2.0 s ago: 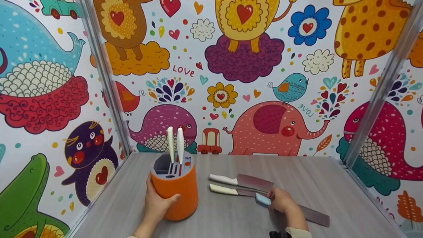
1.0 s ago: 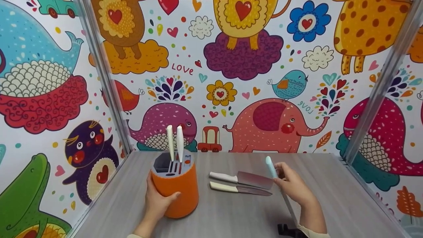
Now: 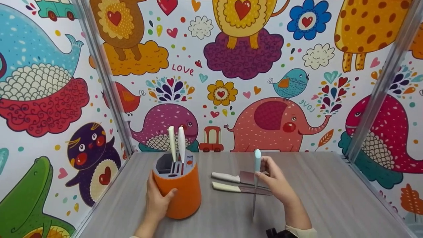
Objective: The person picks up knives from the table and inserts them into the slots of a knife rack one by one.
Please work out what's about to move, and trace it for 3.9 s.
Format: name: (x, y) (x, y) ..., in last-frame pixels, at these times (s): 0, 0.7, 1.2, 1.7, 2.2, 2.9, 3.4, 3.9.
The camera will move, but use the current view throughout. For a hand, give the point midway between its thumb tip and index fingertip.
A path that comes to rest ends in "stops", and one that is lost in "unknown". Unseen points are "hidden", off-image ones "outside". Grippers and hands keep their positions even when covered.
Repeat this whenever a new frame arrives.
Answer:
light blue-handled knife: (257, 171) (244, 173) (240, 173) (232, 170) (230, 169) (224, 166) (216, 163) (195, 156)
left hand: (164, 180) (206, 166) (231, 163) (235, 168) (233, 169) (227, 165) (219, 162) (198, 154)
right hand: (256, 170) (243, 173) (238, 172) (230, 172) (228, 173) (236, 174) (229, 179) (209, 179)

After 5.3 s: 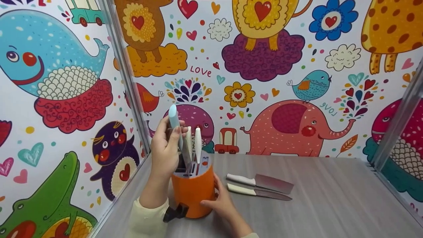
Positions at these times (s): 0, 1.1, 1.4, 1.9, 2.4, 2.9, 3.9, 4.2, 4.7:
light blue-handled knife: (176, 127) (181, 121) (183, 126) (185, 138) (185, 143) (187, 145) (185, 153) stops
left hand: (179, 125) (183, 118) (186, 124) (186, 138) (187, 144) (188, 147) (177, 175) (182, 177) (183, 177)

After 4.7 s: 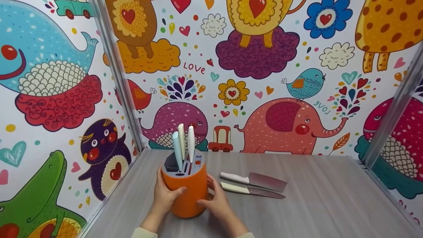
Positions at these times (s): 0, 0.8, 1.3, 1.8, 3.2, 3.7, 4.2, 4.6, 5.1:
cream-handled slim knife: (247, 190) (240, 189) (238, 193) (238, 194) (238, 177) (217, 178) (203, 180) (198, 183) (194, 183)
left hand: (175, 176) (175, 177) (175, 177) (174, 176) (174, 175) (172, 175) (183, 180) (190, 179) (194, 181)
right hand: (201, 188) (234, 190) (238, 195) (239, 194) (236, 181) (215, 181) (202, 181) (197, 185) (193, 188)

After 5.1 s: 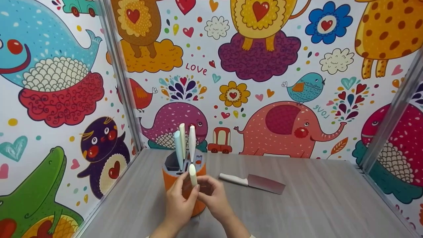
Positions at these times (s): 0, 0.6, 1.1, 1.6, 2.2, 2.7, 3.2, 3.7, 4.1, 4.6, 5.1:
cream-handled slim knife: (194, 182) (192, 181) (192, 179) (186, 164) (171, 139) (171, 134) (173, 137) (177, 138) (184, 142) (185, 144) (187, 148)
left hand: (195, 181) (196, 181) (195, 176) (190, 160) (172, 133) (173, 130) (174, 133) (181, 138) (187, 143) (187, 147) (186, 152)
right hand: (193, 187) (198, 186) (204, 188) (200, 192) (199, 191) unknown

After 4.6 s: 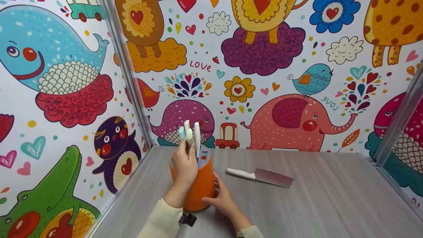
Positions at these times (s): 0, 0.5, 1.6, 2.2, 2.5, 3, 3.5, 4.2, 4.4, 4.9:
white-handled cleaver: (258, 176) (258, 176) (258, 176) (258, 176) (259, 175) (259, 183) (254, 179) (255, 165) (254, 165) (241, 170)
left hand: (192, 143) (191, 148) (182, 172) (183, 172) (183, 173) (183, 172) (183, 173) (183, 172) (183, 173) (177, 168)
right hand: (206, 186) (206, 186) (208, 186) (233, 178) (241, 180) (242, 185) (243, 180) (252, 161) (253, 160) (241, 165)

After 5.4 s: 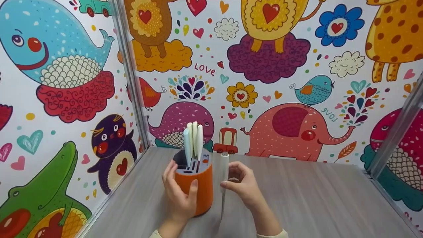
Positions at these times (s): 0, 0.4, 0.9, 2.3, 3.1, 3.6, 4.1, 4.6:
white-handled cleaver: (224, 182) (213, 189) (203, 188) (203, 190) (203, 156) (186, 135) (185, 131) (190, 130)
left hand: (185, 174) (201, 176) (205, 178) (201, 167) (197, 133) (182, 121) (185, 119) (191, 120)
right hand: (222, 178) (210, 182) (200, 188) (216, 184) (206, 188) stops

